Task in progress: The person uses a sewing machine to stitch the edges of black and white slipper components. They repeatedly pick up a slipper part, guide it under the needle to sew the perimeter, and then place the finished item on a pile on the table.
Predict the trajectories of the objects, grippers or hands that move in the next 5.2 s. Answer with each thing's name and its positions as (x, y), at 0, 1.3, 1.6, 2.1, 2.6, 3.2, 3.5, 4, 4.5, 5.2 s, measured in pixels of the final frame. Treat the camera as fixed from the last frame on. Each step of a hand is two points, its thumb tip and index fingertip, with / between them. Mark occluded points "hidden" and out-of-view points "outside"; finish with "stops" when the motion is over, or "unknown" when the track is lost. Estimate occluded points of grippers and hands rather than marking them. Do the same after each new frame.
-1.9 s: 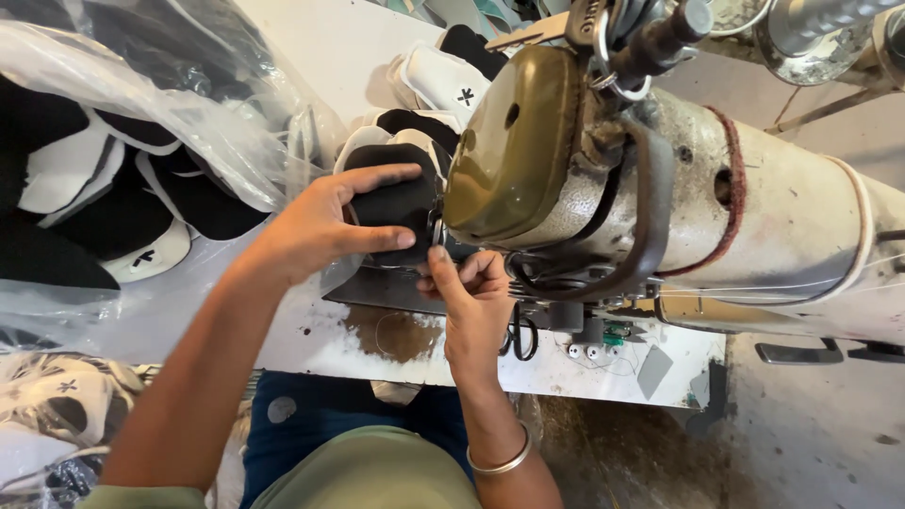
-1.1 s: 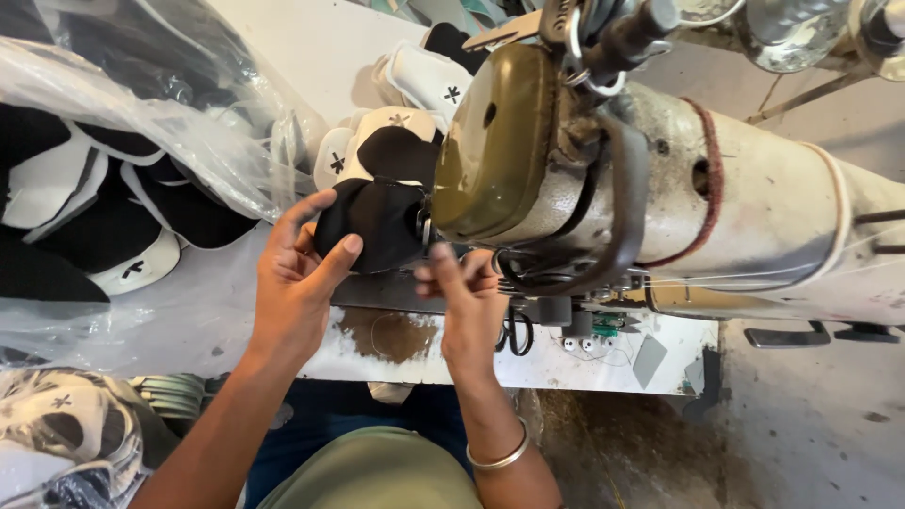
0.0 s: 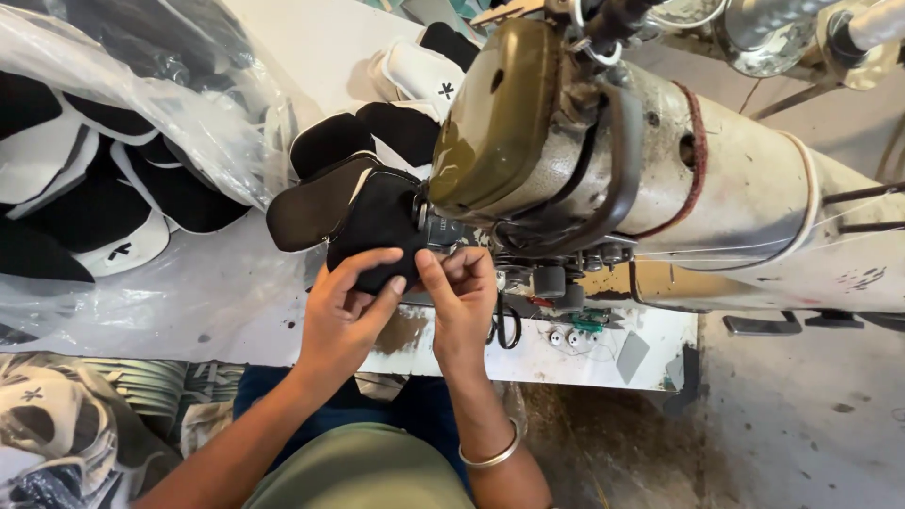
black and white slipper upper: (378, 226) (387, 169) stops
black and white slipper upper: (184, 191) (161, 195) (205, 312) (352, 361) (351, 364) (373, 364) (386, 320) (377, 240) (378, 204) (353, 203)
left hand: (398, 286)/(394, 258) (191, 222)/(101, 200) (212, 340)/(151, 316) (343, 381)/(320, 335) (353, 375)/(356, 332) (387, 413)/(398, 358) (413, 375)/(416, 312) (399, 290)/(399, 214) (389, 256)/(407, 174) (400, 250)/(376, 184)
right hand: (429, 260)/(450, 269) (586, 307)/(606, 312) (476, 342)/(489, 320) (408, 365)/(398, 338) (405, 380)/(386, 365) (428, 362)/(424, 339) (432, 302)/(426, 288) (420, 263)/(449, 261) (420, 257)/(444, 261) (423, 244)/(452, 259)

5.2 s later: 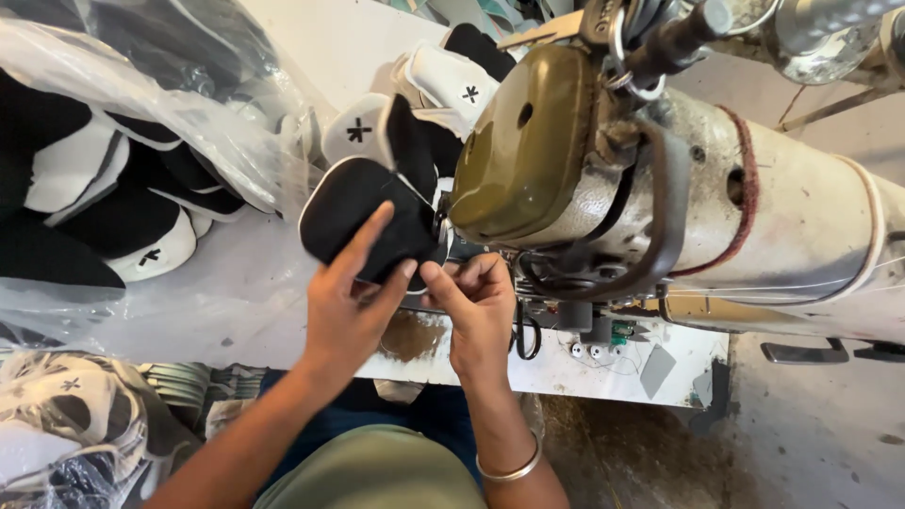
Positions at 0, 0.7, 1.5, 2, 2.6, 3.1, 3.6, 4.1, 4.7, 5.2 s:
black and white slipper upper: (368, 222) (373, 240) (397, 221) (409, 197) (388, 207) stops
black and white slipper upper: hidden hidden hidden hidden (171, 169) (167, 298) (364, 393) (349, 381) (363, 386) (363, 378)
left hand: (415, 272)/(392, 205) (368, 279)/(357, 249) (424, 279)/(414, 239) (409, 227)/(411, 199) (200, 184)/(132, 157) (182, 357)/(148, 353) (358, 414)/(358, 367) (357, 407)/(355, 349) (353, 449)/(364, 354) (350, 444)/(377, 373)
right hand: (438, 265)/(468, 280) (450, 256)/(472, 279) (470, 285)/(485, 282) (700, 334)/(737, 349) (539, 333)/(554, 329) (340, 436)/(345, 392) (413, 376)/(386, 357) (401, 406)/(387, 390) (418, 408)/(412, 380) (435, 402)/(404, 380)

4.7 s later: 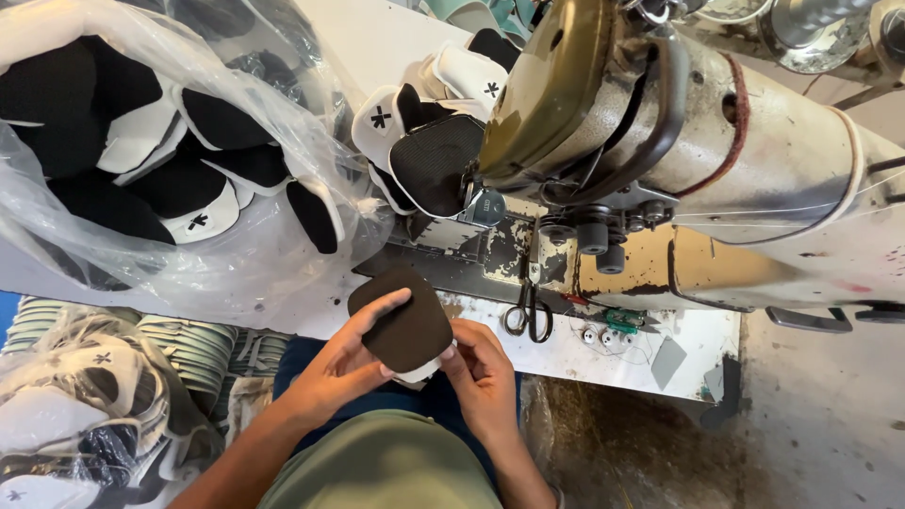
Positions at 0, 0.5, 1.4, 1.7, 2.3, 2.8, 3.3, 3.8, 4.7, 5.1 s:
black and white slipper upper: (402, 325) (400, 321) (418, 329) (427, 285) (435, 196) (430, 168) (409, 188) (412, 205) (437, 158) (434, 161)
left hand: (393, 374)/(404, 296) (387, 378)/(414, 316) (436, 373)/(442, 315) (455, 328)/(452, 261) (443, 238)/(458, 171) (439, 209)/(462, 139) (428, 215)/(411, 172) (412, 227)/(403, 198) (452, 200)/(445, 168) (386, 198)/(340, 160)
right hand: (449, 349)/(443, 328) (464, 345)/(435, 330) (454, 333)/(453, 306) (462, 273)/(458, 261) (460, 244)/(481, 246) (460, 222)/(484, 238) (466, 225)/(494, 241) (476, 217)/(494, 242) (628, 269)/(668, 283) (729, 299)/(752, 312)

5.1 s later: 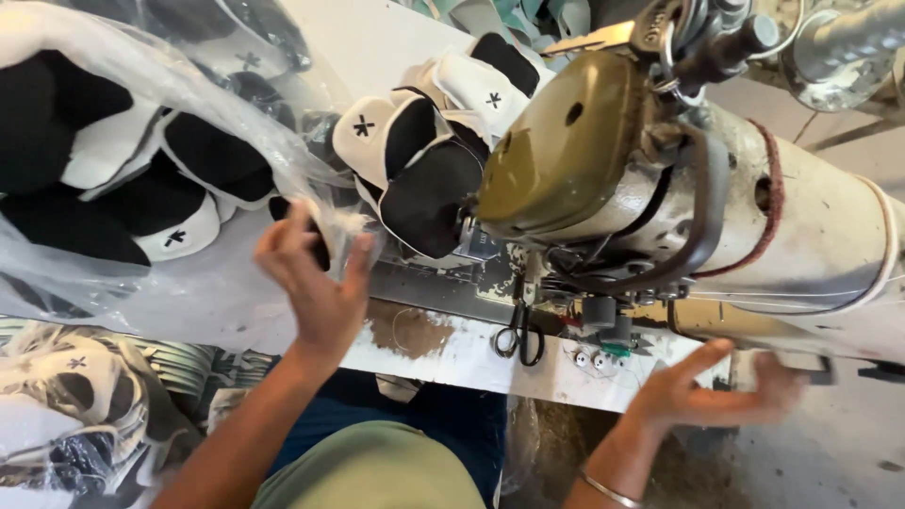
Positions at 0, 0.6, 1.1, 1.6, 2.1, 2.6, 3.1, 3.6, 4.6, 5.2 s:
black and white slipper upper: (304, 230) (367, 317) (360, 326) (373, 335) (368, 337) (375, 345) (373, 345) (380, 355) (416, 267) (419, 223)
left hand: (372, 237)/(320, 199) (361, 391)/(371, 367) (365, 372)/(372, 328) (358, 387)/(385, 344) (344, 370)/(376, 337) (379, 386)/(385, 341) (390, 400)/(394, 361) (395, 414)/(401, 370) (445, 300)/(432, 227) (436, 259)/(456, 180)
right hand: (731, 344)/(755, 358) (406, 352)/(379, 334) (415, 379)/(416, 339) (421, 379)/(422, 352) (387, 412)/(396, 369) (406, 386)/(408, 367) (408, 392)/(416, 361) (437, 386)/(418, 364) (464, 259)/(487, 273) (455, 267)/(476, 274)

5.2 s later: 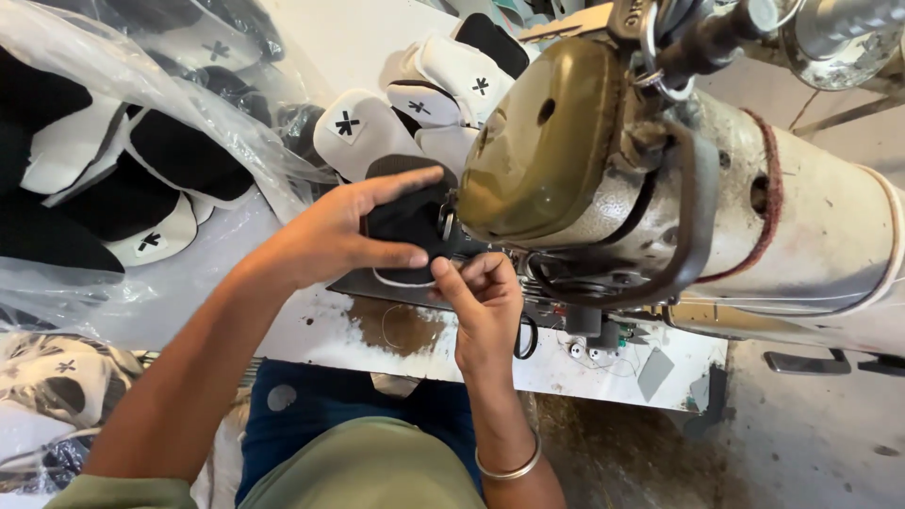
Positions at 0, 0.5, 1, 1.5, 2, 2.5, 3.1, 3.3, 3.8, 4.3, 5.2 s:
black and white slipper upper: (407, 219) (391, 210) (382, 223) (401, 239) (402, 214) (421, 184) (466, 185) stops
clear plastic bag of slipper parts: (144, 156) (144, 156) (144, 156) (144, 156) (144, 156) (144, 156) (144, 156) (144, 156) (144, 156) (144, 156) (93, 149)
left hand: (421, 263)/(442, 177) (426, 258)/(410, 178) (379, 231)/(367, 195) (413, 283)/(405, 250) (425, 264)/(419, 222) (439, 227)/(438, 179) (342, 275)/(344, 242) (314, 288)/(315, 270) (300, 302)/(300, 286) (161, 310)/(94, 301) (9, 336)/outside
right hand: (443, 268)/(466, 274) (453, 256)/(471, 279) (450, 257)/(475, 277) (453, 257)/(477, 270) (452, 260)/(481, 273) (744, 332)/(816, 356) (525, 231)/(543, 208) (503, 199)/(513, 180) (511, 125)/(534, 112) (343, 334)/(349, 335) (140, 106)/outside

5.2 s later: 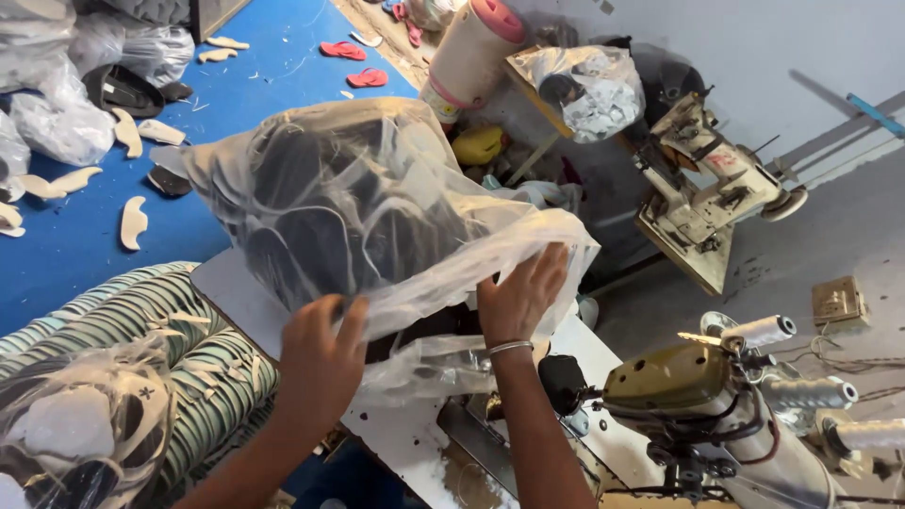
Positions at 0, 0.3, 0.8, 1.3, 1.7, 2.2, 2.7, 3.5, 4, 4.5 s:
clear plastic bag of slipper parts: (375, 247) (369, 252) (375, 285) (354, 299) (374, 274) (359, 266) (380, 258) (394, 261) (372, 264) (381, 265)
left hand: (357, 346)/(355, 306) (314, 316)/(328, 297) (352, 255)/(350, 232) (371, 271)/(356, 261) (387, 230)/(373, 220) (321, 388)/(279, 392) (328, 369)/(338, 364) (354, 417)/(369, 393) (374, 425)/(358, 402) (342, 423)/(352, 403)
right hand: (493, 272)/(547, 243) (502, 276)/(526, 263) (516, 284)/(511, 281) (497, 333)/(482, 321) (487, 302)/(479, 313) (458, 392)/(487, 392) (504, 331)/(481, 326) (492, 311)/(486, 298) (500, 323)/(487, 311) (532, 334)/(512, 326)

